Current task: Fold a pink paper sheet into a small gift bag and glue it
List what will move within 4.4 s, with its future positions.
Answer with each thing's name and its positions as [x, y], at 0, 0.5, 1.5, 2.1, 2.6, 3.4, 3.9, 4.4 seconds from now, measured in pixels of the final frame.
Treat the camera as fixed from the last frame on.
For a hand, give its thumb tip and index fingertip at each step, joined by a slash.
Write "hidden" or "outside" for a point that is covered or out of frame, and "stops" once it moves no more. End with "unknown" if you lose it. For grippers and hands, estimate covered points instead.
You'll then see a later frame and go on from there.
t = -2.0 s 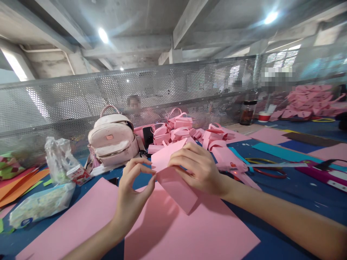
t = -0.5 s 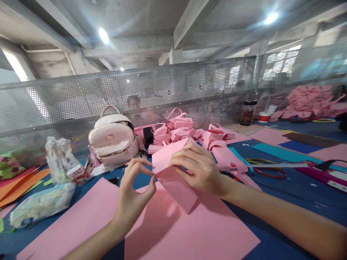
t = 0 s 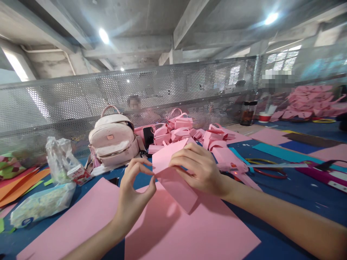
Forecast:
folded pink paper sheet: [172, 176] [172, 176] [172, 177] [168, 181] [156, 173] [170, 186] [163, 193] [170, 182]
left hand: [151, 175]/[153, 177] [151, 174]/[152, 175] [151, 176]/[153, 176] [151, 177]/[156, 177] [138, 157]/[139, 159] [163, 165]/[161, 171] unknown
right hand: [175, 162]/[171, 167] [175, 164]/[170, 168] [175, 164]/[170, 169] [169, 174]/[165, 177] [182, 166]/[176, 170] [188, 175]/[186, 177] [192, 182]/[191, 181] [190, 184]/[194, 185]

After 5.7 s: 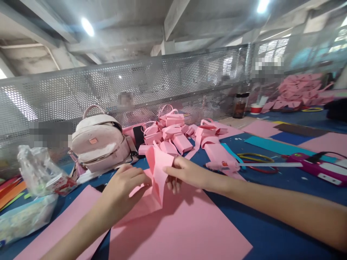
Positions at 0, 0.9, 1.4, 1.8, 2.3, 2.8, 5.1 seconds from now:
folded pink paper sheet: [152, 184] [141, 195] [145, 200] [148, 199] [156, 194] [160, 193] [162, 206]
pink hot glue gun: [226, 168] [226, 168] [227, 168] [227, 178] [212, 173] [211, 169] [204, 163]
left hand: [145, 181]/[150, 187] [142, 179]/[145, 187] [133, 170]/[138, 177] [139, 170]/[143, 178] [153, 168]/[156, 174] [151, 169]/[157, 173] [132, 197]/[134, 196]
right hand: [162, 171]/[168, 184] [194, 210]/[179, 198] [244, 182]/[245, 174] [226, 185]/[225, 175] [210, 189]/[201, 181] [208, 178]/[206, 180] [205, 175]/[207, 182]

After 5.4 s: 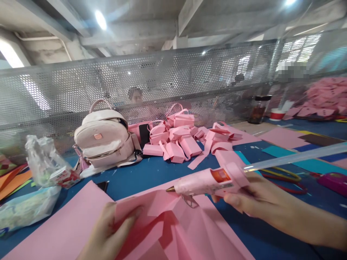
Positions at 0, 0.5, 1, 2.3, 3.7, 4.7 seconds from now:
pink hot glue gun: [217, 181] [214, 181] [216, 181] [223, 182] [232, 184] [240, 187]
right hand: [218, 194]/[212, 200] [216, 194]/[201, 193] [218, 196]/[200, 189] [225, 197]/[204, 189] [235, 203]/[209, 182] [245, 208]/[219, 187]

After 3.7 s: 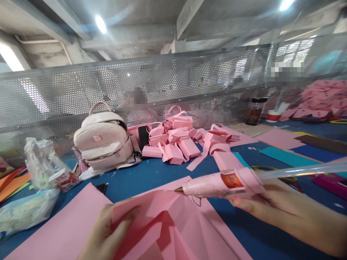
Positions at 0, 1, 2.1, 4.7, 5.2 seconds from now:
folded pink paper sheet: [164, 222] [164, 222] [166, 223] [159, 216] [164, 216]
pink hot glue gun: [228, 184] [236, 187] [236, 187] [225, 168] [227, 177]
left hand: [129, 212]/[134, 204] [130, 209]/[134, 203] [132, 211]/[136, 206] [132, 197]/[137, 194] [133, 201]/[137, 200]
right hand: [231, 203]/[206, 183] [240, 208]/[216, 188] [242, 210]/[213, 185] [220, 173]/[226, 185] [227, 184]/[226, 183]

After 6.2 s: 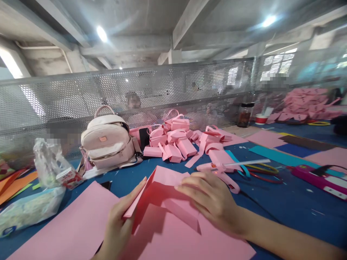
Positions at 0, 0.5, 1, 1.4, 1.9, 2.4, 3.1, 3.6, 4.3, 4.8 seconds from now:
folded pink paper sheet: [160, 196] [168, 201] [156, 197] [160, 205] [163, 207] stops
left hand: [137, 202]/[143, 182] [138, 214]/[147, 190] [133, 216]/[141, 188] [144, 240]/[153, 205] [149, 253]/[159, 213] [148, 258]/[160, 214] [148, 256]/[161, 215] [147, 254]/[162, 216] outside/[162, 218] [150, 259]/[162, 218]
right hand: [192, 190]/[178, 188] [194, 181]/[186, 186] [159, 193]/[156, 200] [166, 186]/[167, 198] [167, 189]/[165, 205] [166, 190]/[170, 211] [168, 190]/[170, 213] [166, 191]/[167, 205] stops

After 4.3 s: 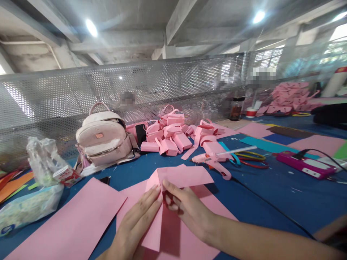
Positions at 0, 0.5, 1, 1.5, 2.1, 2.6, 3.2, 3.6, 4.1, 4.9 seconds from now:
folded pink paper sheet: [162, 194] [162, 194] [162, 194] [157, 182] [157, 186] [158, 184] [155, 192] stops
left hand: [151, 238]/[161, 201] [151, 236]/[161, 201] [149, 232]/[161, 200] [134, 195]/[142, 178] [144, 214]/[148, 183] [134, 198]/[138, 168] [144, 208]/[145, 174] [142, 206]/[144, 174] [141, 205]/[143, 175] [141, 202]/[145, 173]
right hand: [164, 178]/[164, 191] [165, 178]/[166, 191] [164, 177]/[165, 191] [162, 228]/[166, 233] [169, 194]/[162, 156] [170, 182]/[156, 162] [167, 191]/[153, 165] [167, 193]/[151, 166] [164, 194]/[151, 168] [163, 195]/[152, 168]

